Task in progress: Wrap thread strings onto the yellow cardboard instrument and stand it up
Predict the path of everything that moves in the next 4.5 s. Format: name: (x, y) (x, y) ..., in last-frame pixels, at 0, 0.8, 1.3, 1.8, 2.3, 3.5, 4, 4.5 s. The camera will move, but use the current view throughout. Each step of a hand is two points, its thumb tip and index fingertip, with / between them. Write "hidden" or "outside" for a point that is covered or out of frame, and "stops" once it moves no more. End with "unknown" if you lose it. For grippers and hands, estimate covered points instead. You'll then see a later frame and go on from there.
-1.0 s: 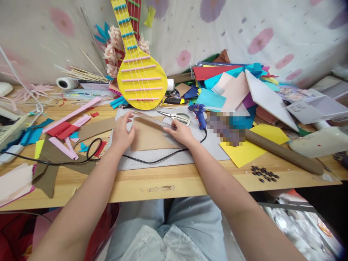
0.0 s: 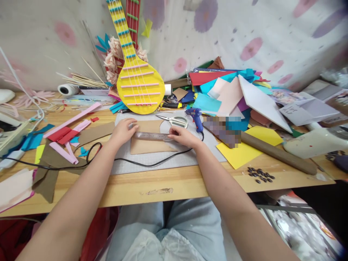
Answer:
metal ruler: (154, 136) (159, 130) (165, 104) (156, 122) (149, 127) (149, 129) (147, 132) (148, 132)
brown cardboard sheet: (151, 138) (151, 152) (127, 126) (109, 117) (138, 142) (144, 147) stops
left hand: (139, 126)/(139, 122) (146, 142)/(137, 128) (116, 118)/(116, 119) (99, 122)/(95, 120) (124, 138)/(122, 142) (145, 135)/(142, 125) (147, 135)/(143, 125) (145, 135)/(145, 130)
right hand: (169, 136)/(172, 137) (171, 133)/(177, 134) (175, 120)/(178, 125) (169, 128)/(174, 130) (159, 135)/(164, 134) (158, 136)/(157, 130) (159, 134)/(158, 129) (161, 135)/(161, 131)

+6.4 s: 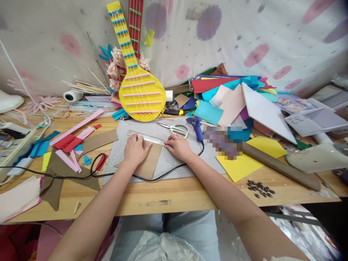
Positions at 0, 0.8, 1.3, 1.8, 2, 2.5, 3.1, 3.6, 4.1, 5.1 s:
yellow and black utility knife: (173, 112) (173, 112) (173, 112) (173, 112) (173, 112) (172, 113) (179, 105) (164, 116) (144, 131) (139, 132)
right hand: (165, 145)/(164, 144) (165, 145)/(164, 144) (165, 145)/(165, 145) (165, 144)/(165, 146) (164, 142)/(166, 144) (169, 113)/(169, 110) (169, 107)/(168, 106) (161, 120)/(161, 115) (143, 134)/(141, 130) (142, 135)/(136, 131)

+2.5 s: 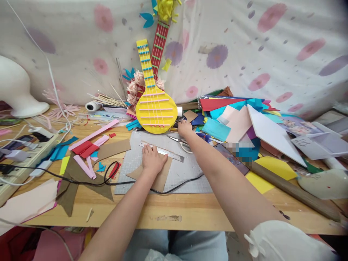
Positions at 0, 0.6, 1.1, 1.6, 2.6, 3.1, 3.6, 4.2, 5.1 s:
yellow and black utility knife: (182, 127) (189, 120) (176, 129) (156, 142) (153, 143) (153, 144) (161, 145) (171, 149) (179, 152)
right hand: (180, 127)/(179, 124) (179, 122)/(178, 120) (173, 133)/(172, 128) (155, 145)/(153, 141) (155, 146)/(149, 142) (156, 146)/(149, 142) (165, 148)/(156, 144) (173, 151)/(164, 146) (182, 154)/(172, 149)

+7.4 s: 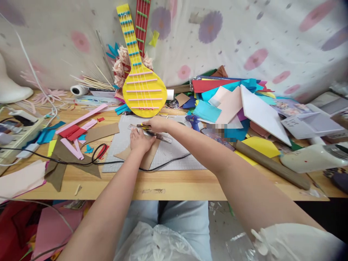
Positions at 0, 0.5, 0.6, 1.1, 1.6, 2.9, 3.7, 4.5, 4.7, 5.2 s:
brown cardboard sheet: (144, 150) (144, 150) (144, 150) (144, 150) (144, 150) (138, 135) (133, 134) (133, 134) (136, 135) (138, 134)
yellow and black utility knife: (147, 127) (161, 133) (163, 134) (174, 137) (174, 127) (172, 137) stops
white-handled scissors: (172, 125) (172, 125) (172, 125) (172, 125) (172, 125) (172, 125) (171, 125) (164, 131) (162, 130) (164, 127)
left hand: (154, 137)/(139, 129) (154, 136)/(139, 129) (154, 136)/(140, 129) (154, 136)/(140, 129) (156, 137)/(142, 129) (140, 148)/(141, 116) (142, 142)/(130, 111) (145, 135)/(124, 111) (149, 138)/(130, 111) (151, 135)/(131, 110)
right hand: (149, 129)/(143, 126) (162, 134)/(155, 130) (165, 134)/(157, 131) (176, 138)/(167, 134) (174, 133)/(168, 125) (148, 132)/(153, 137) (177, 127)/(176, 126) (158, 136)/(167, 139) (156, 133)/(164, 138) (159, 130)/(167, 134)

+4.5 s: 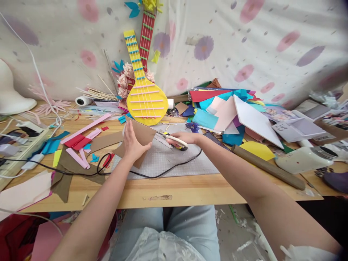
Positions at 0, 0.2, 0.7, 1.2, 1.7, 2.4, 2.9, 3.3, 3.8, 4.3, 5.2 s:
brown cardboard sheet: (139, 142) (142, 142) (144, 142) (145, 142) (147, 144) (150, 145) (150, 146) (150, 146) (154, 147) stops
white-handled scissors: (170, 138) (169, 137) (170, 134) (170, 134) (171, 134) (171, 134) (171, 134) (171, 134) (171, 132) stops
left hand: (150, 143)/(131, 120) (154, 145)/(136, 121) (156, 142)/(138, 120) (157, 141)/(139, 119) (159, 144)/(142, 120) (163, 146)/(146, 121) (164, 146)/(148, 122) (164, 147)/(149, 122) (168, 148)/(151, 122) (168, 147)/(149, 121) (170, 151)/(151, 123)
right hand: (165, 143)/(172, 145) (162, 141)/(169, 145) (164, 137)/(171, 141) (165, 138)/(174, 140) (166, 139)/(174, 141) (165, 134)/(172, 142) (166, 135)/(173, 142) (165, 136)/(174, 142) (164, 132)/(174, 140) stops

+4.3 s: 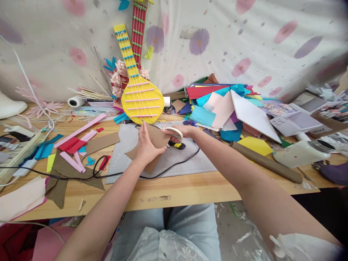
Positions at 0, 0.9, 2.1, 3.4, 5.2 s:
brown cardboard sheet: (151, 146) (153, 147) (154, 147) (138, 151) (137, 149)
white-handled scissors: (166, 130) (165, 130) (163, 129) (160, 142) (167, 137)
left hand: (165, 147)/(144, 121) (168, 151)/(147, 123) (167, 149)/(144, 122) (150, 137)/(151, 137) (111, 137)/(103, 136)
right hand: (160, 130)/(171, 139) (160, 130)/(169, 137) (156, 131)/(164, 136) (159, 146)/(160, 134) (168, 140)/(171, 137)

